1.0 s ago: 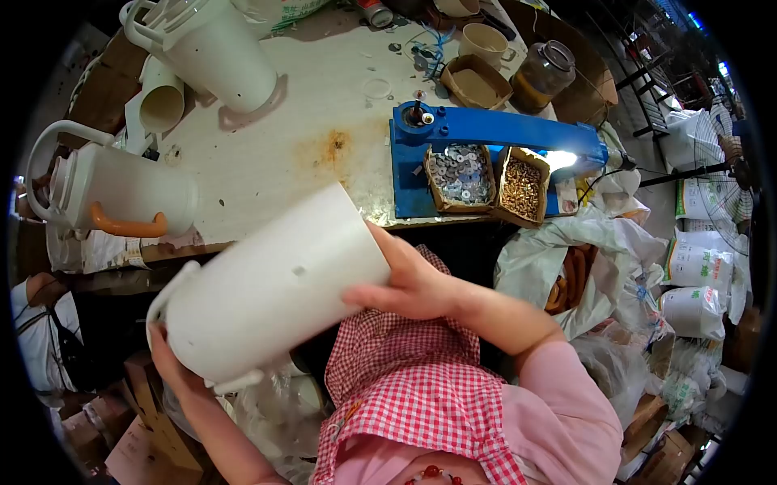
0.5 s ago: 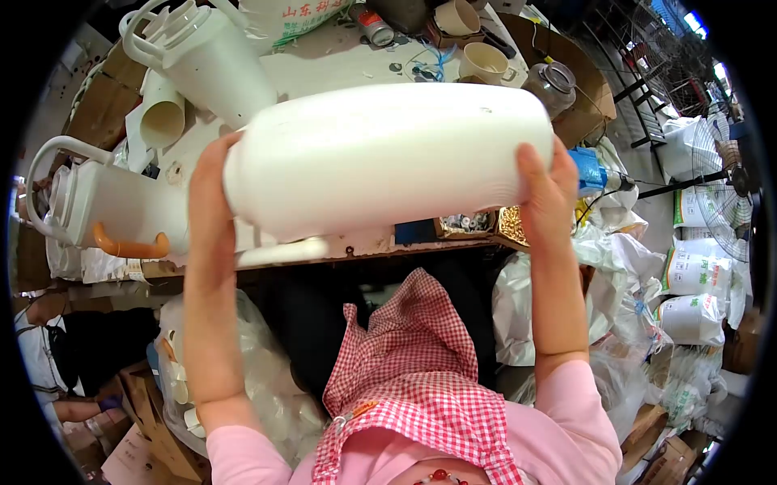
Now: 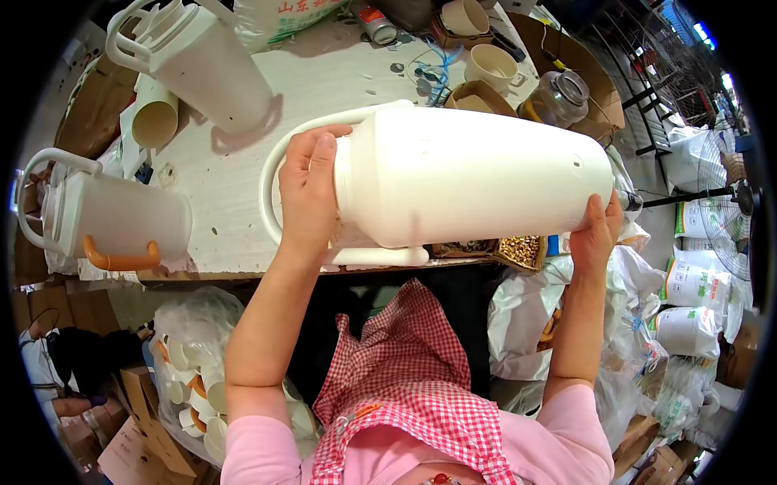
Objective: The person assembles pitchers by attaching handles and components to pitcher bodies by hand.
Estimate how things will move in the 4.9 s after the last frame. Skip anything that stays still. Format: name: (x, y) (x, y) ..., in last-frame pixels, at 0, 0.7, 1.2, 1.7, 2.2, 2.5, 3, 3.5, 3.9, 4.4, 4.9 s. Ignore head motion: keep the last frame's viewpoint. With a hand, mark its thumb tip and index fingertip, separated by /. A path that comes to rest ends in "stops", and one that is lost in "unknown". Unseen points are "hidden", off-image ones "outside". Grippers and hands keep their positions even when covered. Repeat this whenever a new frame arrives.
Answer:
white pitcher body: (467, 173) (498, 191) (499, 188) (498, 178) (503, 189) (504, 198) (450, 205) (435, 219) (437, 221) stops
orange curved handle: hidden hidden hidden (588, 333) (541, 338) (511, 341) (539, 235) (498, 202) (507, 199) (497, 202) (444, 129)
left hand: (326, 134)/(348, 132) (417, 139)/(415, 108) (441, 152)/(433, 120) (430, 146)/(429, 117) (431, 150)/(428, 119) (438, 170)/(429, 124) (425, 184)/(411, 132) (422, 184)/(406, 139) stops
right hand: (595, 195)/(589, 171) (581, 179)/(570, 166) (541, 295)/(543, 290) (564, 339)/(568, 342) (548, 343)/(565, 325) (511, 353)/(521, 342) (472, 139)/(483, 159) (428, 125)/(454, 146) (438, 114)/(450, 142) (433, 121)/(452, 143) (420, 148)/(451, 127)

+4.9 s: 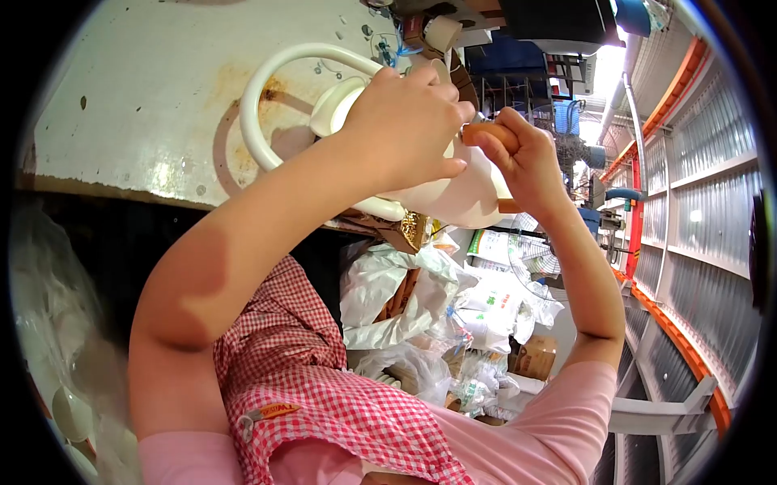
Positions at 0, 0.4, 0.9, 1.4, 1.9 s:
white pitcher body: (452, 192) (461, 182) (465, 183) (473, 186) (481, 196)
orange curved handle: (498, 138) (498, 138) (494, 140) (514, 162) (523, 138)
left hand: (450, 161)/(452, 117) (448, 160)/(454, 116) (444, 159)/(452, 117) (451, 151)/(481, 113) (520, 143)/(509, 114)
right hand: (474, 137)/(494, 137) (467, 139)/(495, 139) (462, 140)/(490, 140) (545, 194)/(538, 192) (492, 230)/(485, 223)

